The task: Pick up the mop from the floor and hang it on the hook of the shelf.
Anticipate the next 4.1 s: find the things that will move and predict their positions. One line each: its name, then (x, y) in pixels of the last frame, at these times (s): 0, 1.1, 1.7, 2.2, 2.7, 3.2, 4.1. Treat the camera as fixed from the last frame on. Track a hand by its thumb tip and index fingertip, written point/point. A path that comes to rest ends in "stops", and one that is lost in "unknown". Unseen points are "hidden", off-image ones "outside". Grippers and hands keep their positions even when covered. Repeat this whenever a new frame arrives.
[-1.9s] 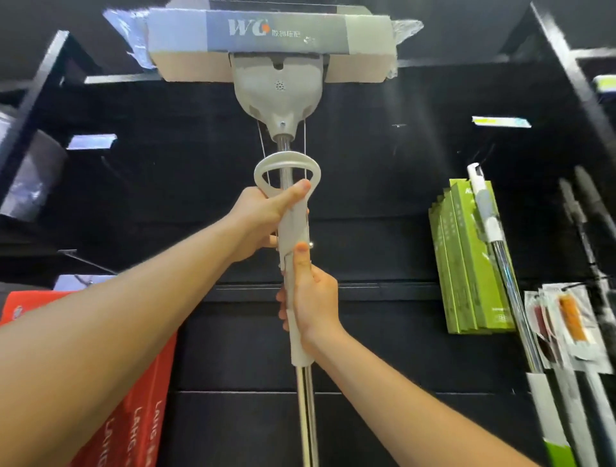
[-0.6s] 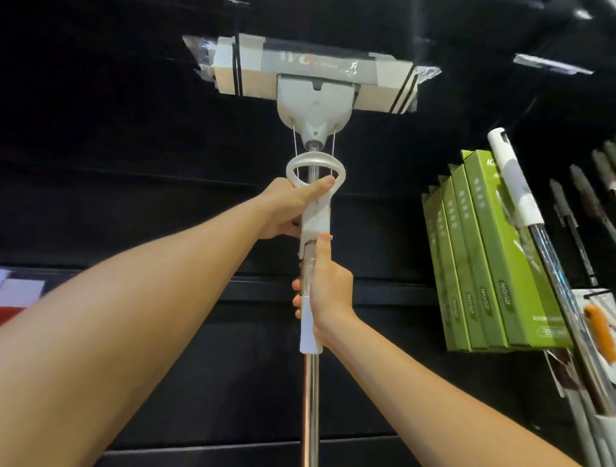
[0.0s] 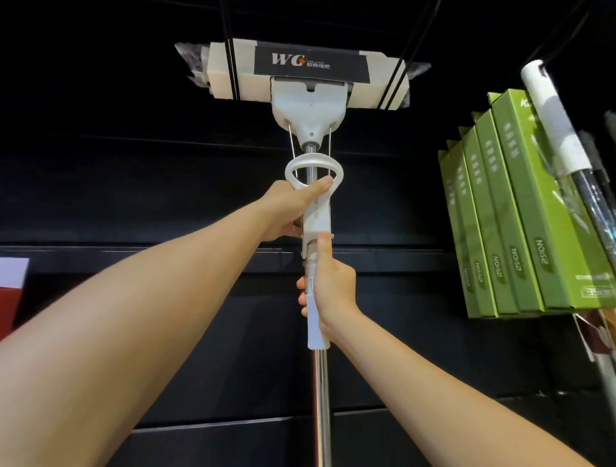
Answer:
white sponge mop with steel pole: (317, 223) (313, 243) (312, 257) (320, 268) (320, 268) hidden hidden
left hand: (331, 182)/(320, 198) (323, 205)/(318, 221) (317, 226)/(302, 238) (389, 341)/(361, 320) unknown
right hand: (322, 231)/(298, 265) (318, 251)/(299, 278) (320, 266)/(314, 294) (407, 366)/(412, 343) unknown

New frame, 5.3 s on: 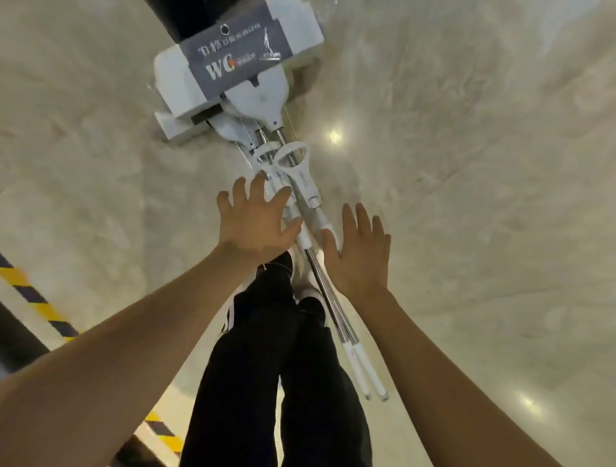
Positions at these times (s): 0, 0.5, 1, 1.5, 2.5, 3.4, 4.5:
white sponge mop with steel pole: (316, 207) (316, 205) (301, 206) (357, 344) hidden hidden hidden
left hand: (295, 220)/(281, 195) (312, 195)/(292, 190) (302, 150)/(305, 173) (388, 232)/(369, 261) unknown
right hand: (326, 226)/(346, 204) (317, 203)/(317, 226) (302, 206)/(310, 244) (364, 382)/(332, 437) unknown

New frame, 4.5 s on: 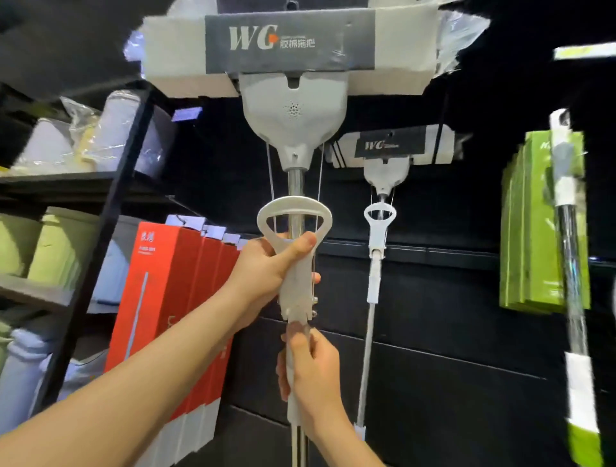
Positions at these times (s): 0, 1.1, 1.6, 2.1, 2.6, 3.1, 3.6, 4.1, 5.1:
white sponge mop with steel pole: (297, 303) (359, 201) (369, 226) (363, 238) (364, 241) (366, 240) stops
left hand: (314, 237)/(308, 251) (381, 155)/(378, 167) (389, 190)/(387, 200) (387, 206)/(384, 215) (387, 208)/(386, 217) stops
right hand: (289, 323)/(285, 355) (368, 211)/(366, 233) (376, 237)/(370, 253) (372, 246)/(365, 256) (373, 249)/(366, 261) (375, 249)/(368, 260) stops

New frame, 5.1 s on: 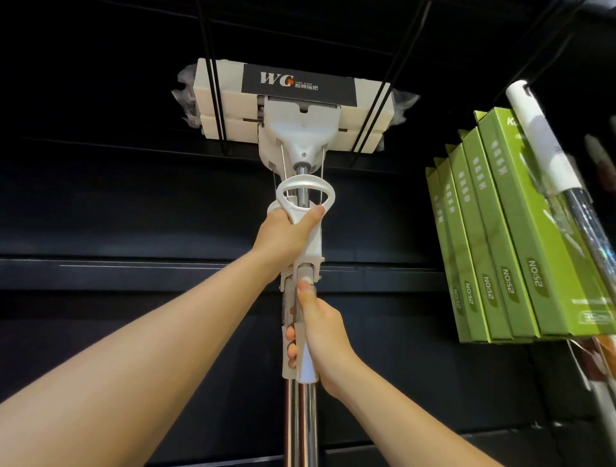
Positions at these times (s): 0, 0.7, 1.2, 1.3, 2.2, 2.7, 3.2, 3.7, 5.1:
white sponge mop with steel pole: (308, 260) (353, 434) stops
left hand: (319, 204)/(307, 213) (303, 279)/(294, 235) outside unknown
right hand: (300, 279)/(286, 300) (327, 388)/(336, 385) unknown

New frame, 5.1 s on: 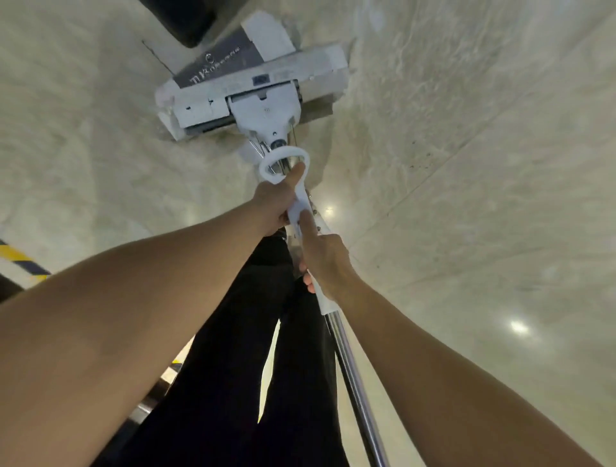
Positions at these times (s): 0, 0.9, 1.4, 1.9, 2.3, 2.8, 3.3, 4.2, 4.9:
white sponge mop with steel pole: (302, 214) outside hidden hidden hidden hidden hidden hidden hidden

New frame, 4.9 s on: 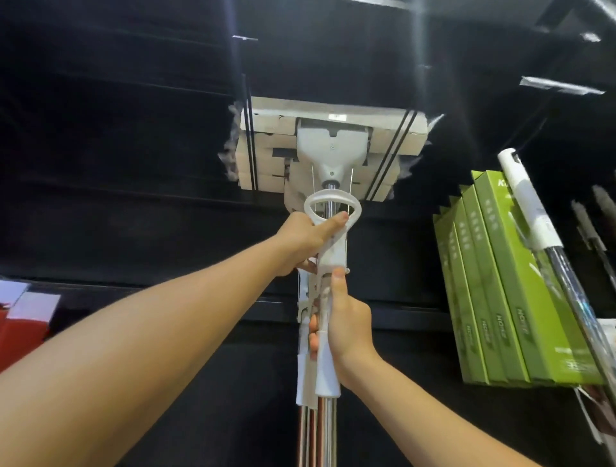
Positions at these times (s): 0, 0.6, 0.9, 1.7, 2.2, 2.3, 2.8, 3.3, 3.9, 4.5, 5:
white sponge mop with steel pole: (332, 262) (329, 271) (326, 267) (328, 274) (327, 274) (327, 274) (329, 270) (330, 261) (322, 277) (325, 287) (325, 287)
left hand: (345, 215)/(333, 234) (340, 226)/(329, 240) (338, 223)/(326, 236) (337, 229)/(329, 246) (335, 229)/(328, 246) (334, 228)/(327, 245) (334, 225)/(327, 241) (334, 216)/(327, 235) (328, 228)/(323, 248) (318, 294)/(305, 255) outside
right hand: (335, 268)/(304, 305) (330, 279)/(301, 312) (326, 274)/(299, 307) (329, 280)/(302, 323) (329, 281)/(300, 318) (328, 281)/(299, 318) (330, 277)/(301, 315) (332, 266)/(307, 302) (323, 283)/(300, 320) (333, 353)/(350, 378) outside

